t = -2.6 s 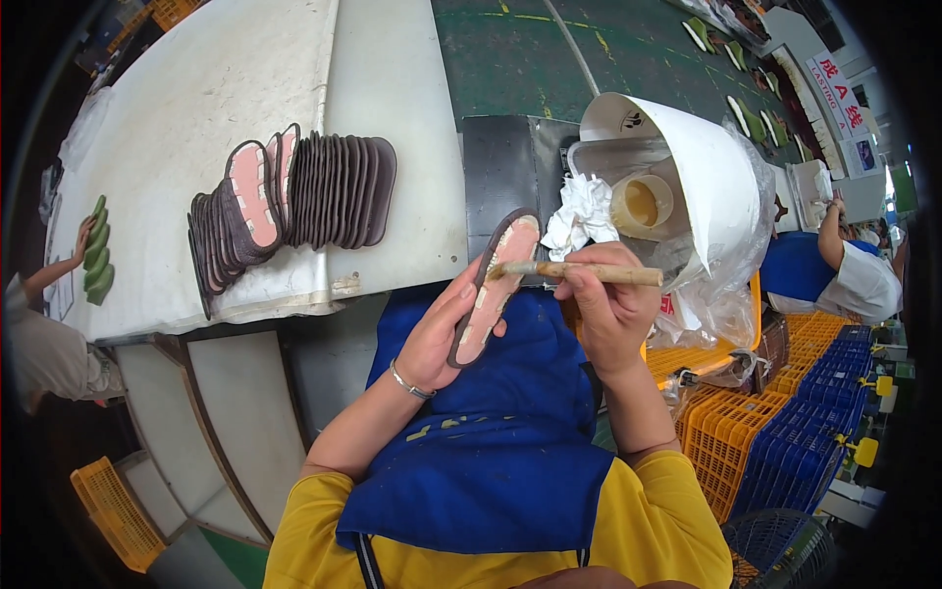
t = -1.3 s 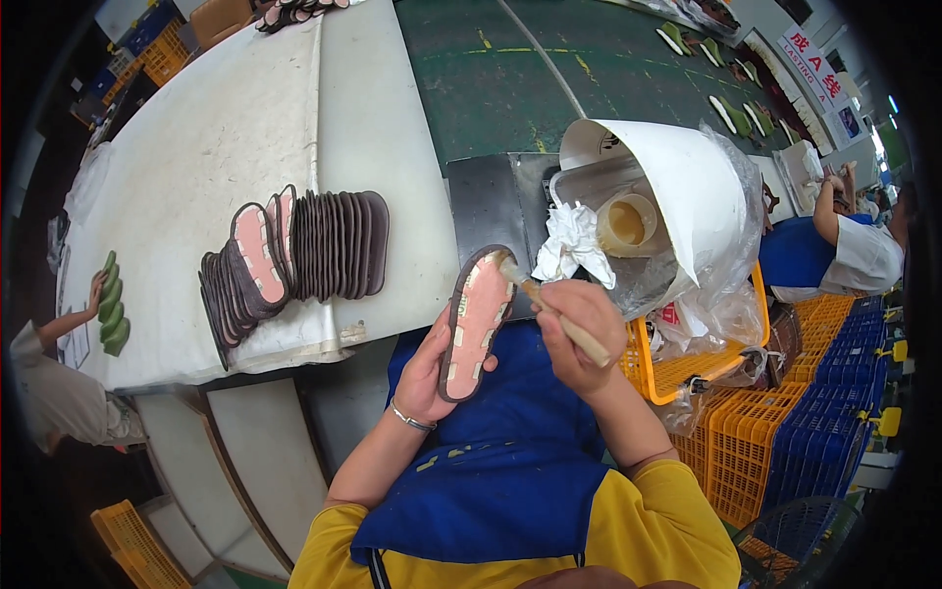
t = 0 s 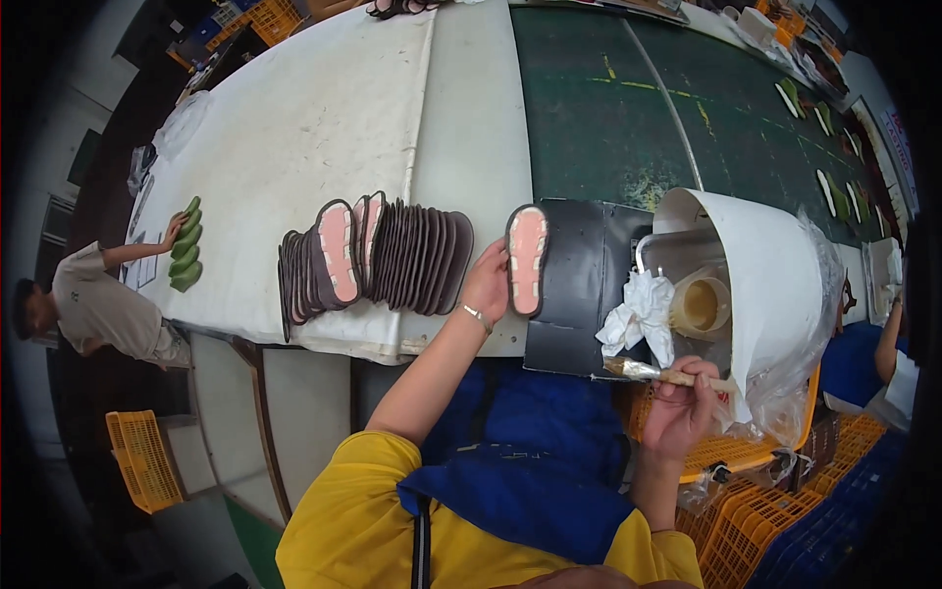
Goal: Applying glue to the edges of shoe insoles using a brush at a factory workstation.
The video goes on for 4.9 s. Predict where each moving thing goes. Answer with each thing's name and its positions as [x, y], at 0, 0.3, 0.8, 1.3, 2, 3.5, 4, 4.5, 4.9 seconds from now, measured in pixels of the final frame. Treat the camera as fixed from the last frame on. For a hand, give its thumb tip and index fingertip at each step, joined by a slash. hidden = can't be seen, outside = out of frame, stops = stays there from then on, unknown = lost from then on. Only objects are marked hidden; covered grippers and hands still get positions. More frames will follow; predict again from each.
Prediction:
wooden glue brush: [670, 375] [650, 397] [693, 374] [706, 336] [686, 357] [631, 424] [633, 419] [606, 439] [631, 410]
pink insole with dark edge: [525, 261] [502, 287] stops
pink insole with dark edge: [339, 252] [339, 252] [327, 242] [309, 225] [539, 321] [545, 382] [541, 386] stops
left hand: [509, 249]/[519, 230] [469, 275]/[461, 246] [336, 258]/[306, 248] [313, 248]/[308, 237] [514, 322]/[536, 292] [515, 389]/[543, 359] [507, 391]/[537, 358] [503, 387]/[536, 357] unknown
right hand: [709, 380]/[693, 374] [691, 395]/[673, 390] [690, 374]/[697, 360] [709, 338]/[707, 326] [699, 359]/[698, 353] [634, 424]/[641, 410] [651, 420]/[646, 404] [587, 437]/[610, 428] [632, 412]/[639, 400]

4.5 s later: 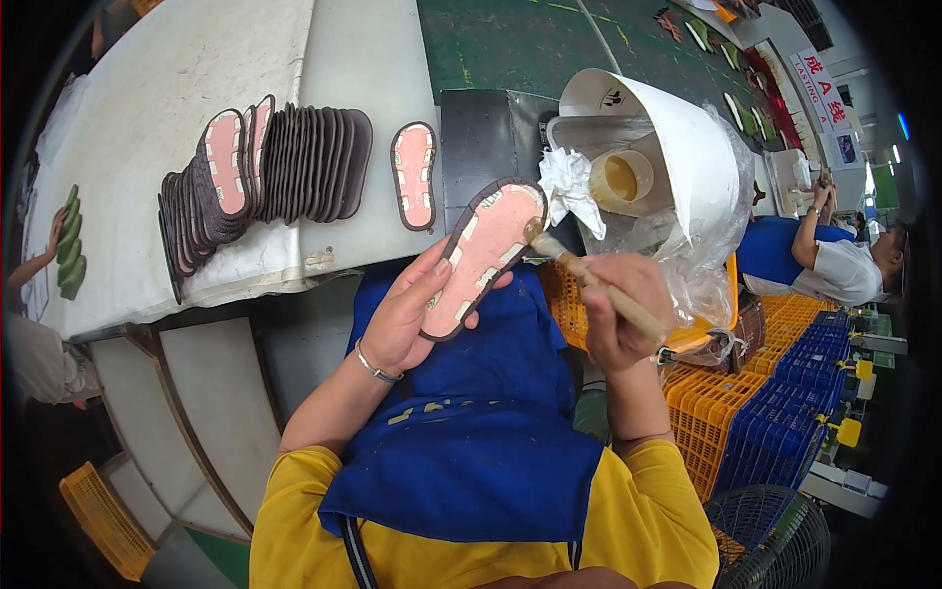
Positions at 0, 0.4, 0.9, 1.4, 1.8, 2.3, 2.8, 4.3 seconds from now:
wooden glue brush: [595, 281] [610, 245] [571, 281] [551, 281] [550, 276] [525, 320] [528, 297] [489, 339]
pink insole with dark edge: [484, 258] [482, 256] [480, 255] [473, 252] [470, 252] [468, 249] stops
right hand: [572, 284]/[595, 267] [614, 245]/[616, 234] [559, 281]/[568, 272] [538, 282]/[550, 275] [536, 278]/[548, 266] [507, 334]/[507, 315] [517, 300]/[523, 292] [468, 350]/[478, 323]

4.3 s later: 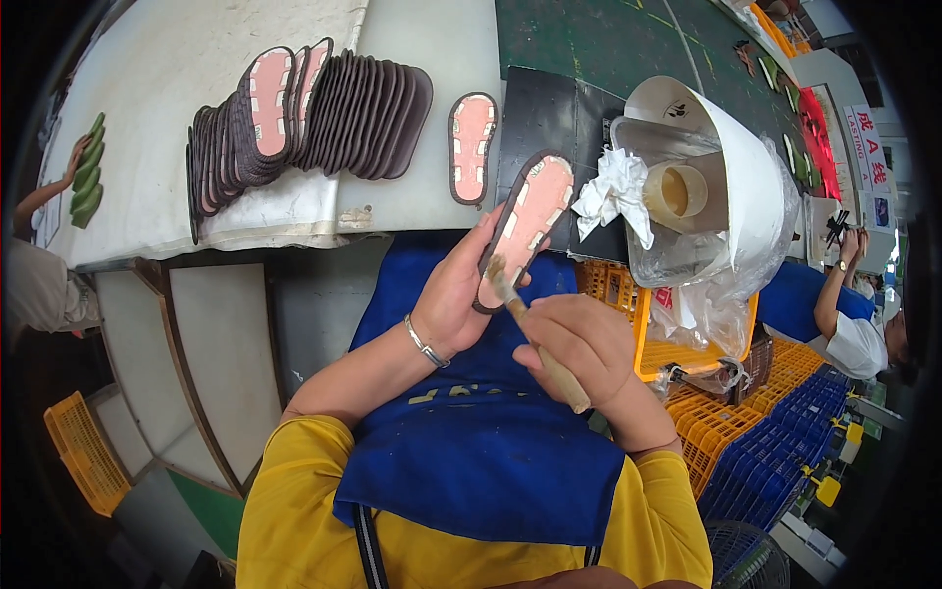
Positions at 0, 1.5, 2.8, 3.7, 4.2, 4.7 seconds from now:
wooden glue brush: [539, 337] [659, 246] [604, 306] [585, 287] [601, 248] [687, 218]
pink insole with dark edge: [524, 231] [542, 243] [542, 242] [532, 243] stops
left hand: [487, 216]/[524, 204] [497, 241]/[535, 227] [506, 242]/[533, 220] [496, 235]/[524, 217] stops
right hand: [513, 345]/[532, 319] [691, 265]/[680, 240] [582, 313]/[606, 293] [561, 288]/[582, 270] [590, 247]/[599, 242] [681, 216]/[689, 206]

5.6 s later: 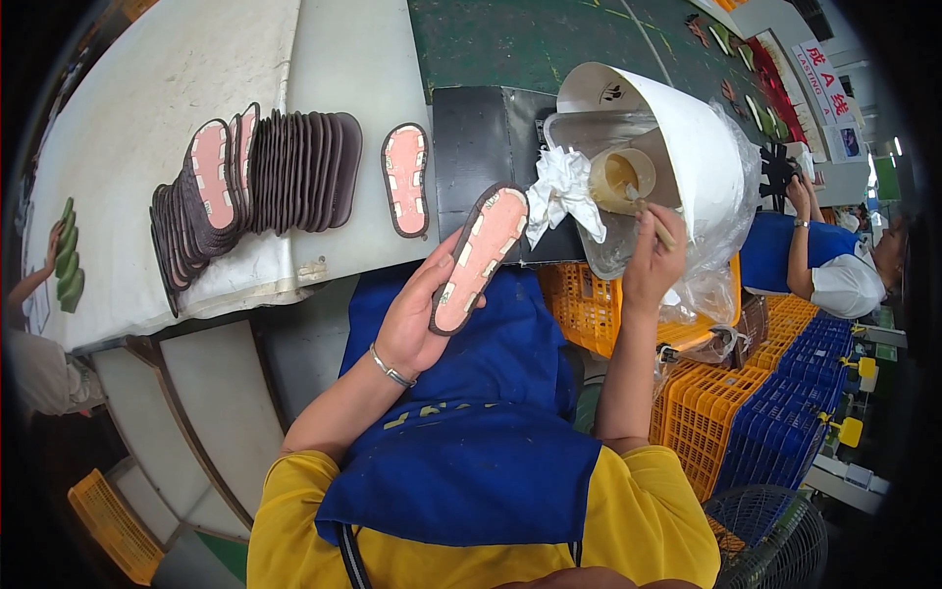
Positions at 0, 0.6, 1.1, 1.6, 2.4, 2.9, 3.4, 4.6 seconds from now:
wooden glue brush: [651, 218] [604, 236] [582, 257] [543, 306] [527, 324] [501, 339] [505, 311] [565, 310]
pink insole with dark edge: [480, 259] [486, 264] [486, 267] [483, 269] [478, 271] [475, 269] [474, 266] [449, 250]
left hand: [445, 259]/[469, 231] [450, 269]/[476, 239] [455, 273]/[480, 241] [448, 272]/[477, 240] [444, 272]/[470, 240] [437, 261]/[467, 236] [425, 251]/[468, 233] [416, 253]/[438, 223]
right hand: [647, 215]/[646, 210] [638, 230]/[618, 219] [594, 253]/[583, 241] [522, 309]/[535, 296] [509, 326]/[518, 312] [477, 348]/[488, 323] [484, 318]/[497, 303] [612, 276]/[583, 287]

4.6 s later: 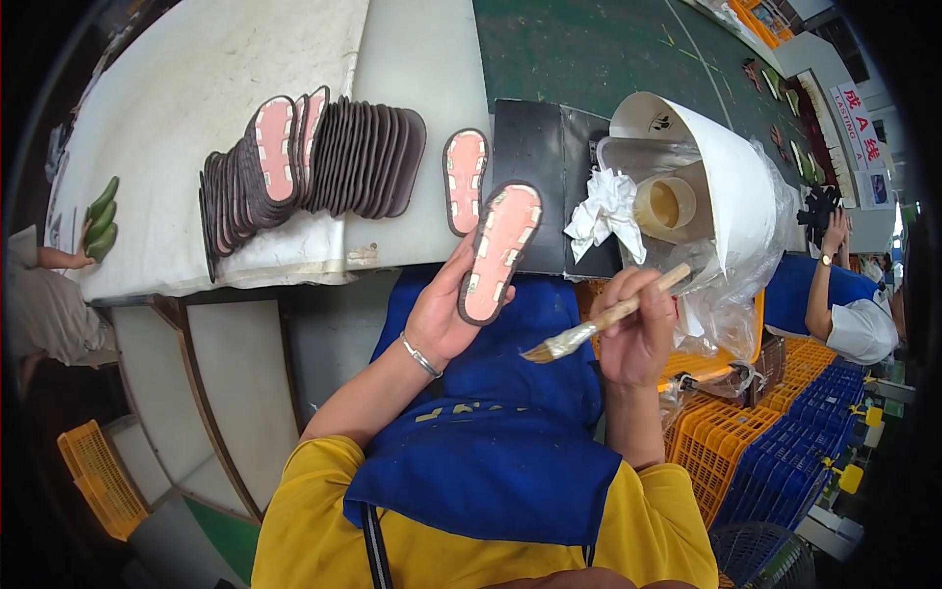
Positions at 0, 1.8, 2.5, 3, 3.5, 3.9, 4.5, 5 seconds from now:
wooden glue brush: [606, 317] [486, 222] [550, 237] [458, 234] [452, 219] [505, 242] [672, 239] [674, 235]
pink insole with dark edge: [464, 180] [464, 180] [514, 170] [414, 183] [397, 187] stops
pink insole with dark edge: [499, 252] [383, 202] [464, 179] stops
pink insole with dark edge: hidden hidden hidden hidden hidden hidden [319, 132] [377, 166]
stack of dark insoles: [311, 168] [311, 168] [307, 169] [265, 177] [265, 177] [270, 171] stops
left hand: [469, 250]/[491, 225] [349, 202]/[368, 179] [431, 163]/[444, 131] [349, 175]/[356, 142] [354, 170]/[358, 134] [360, 197]/[342, 140] [324, 172]/[298, 131] [371, 171]/[372, 141]
right hand: [653, 288]/[625, 297] [483, 228]/[475, 214] [523, 207]/[521, 211] [427, 211]/[428, 214] [433, 216]/[434, 193] [496, 226]/[486, 222] [666, 238]/[675, 226] [676, 234]/[669, 226]

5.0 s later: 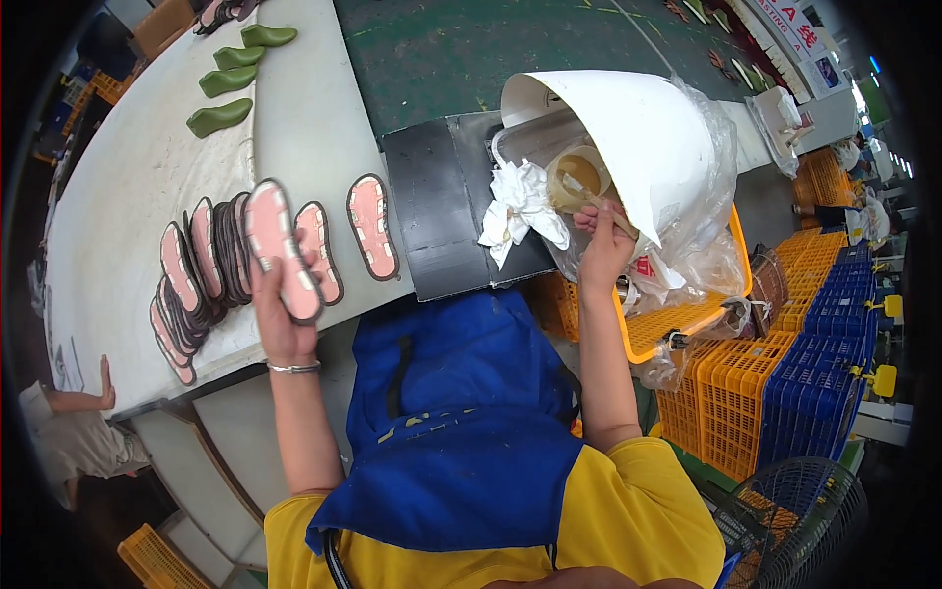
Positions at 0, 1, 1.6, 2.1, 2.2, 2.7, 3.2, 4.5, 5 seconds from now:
wooden glue brush: [601, 206] [593, 231] [545, 264] [538, 292] [537, 290] [545, 271] [522, 315] [494, 342] [497, 324]
pink insole with dark edge: [281, 250] [429, 281] [442, 301] [438, 308] [436, 309] [436, 310] [430, 308] stops
left hand: [274, 259]/[273, 228] [392, 278]/[435, 265] [406, 305]/[439, 276] [400, 312]/[436, 283] [399, 314]/[436, 283] [397, 314]/[436, 286] [389, 304]/[429, 281] stops
right hand: [601, 204]/[594, 198] [617, 222]/[599, 225] [560, 265]/[551, 249] [538, 292]/[537, 277] [533, 291]/[537, 280] [551, 271]/[546, 260] [519, 315]/[516, 304] [480, 340]/[483, 330] [485, 322]/[488, 317]

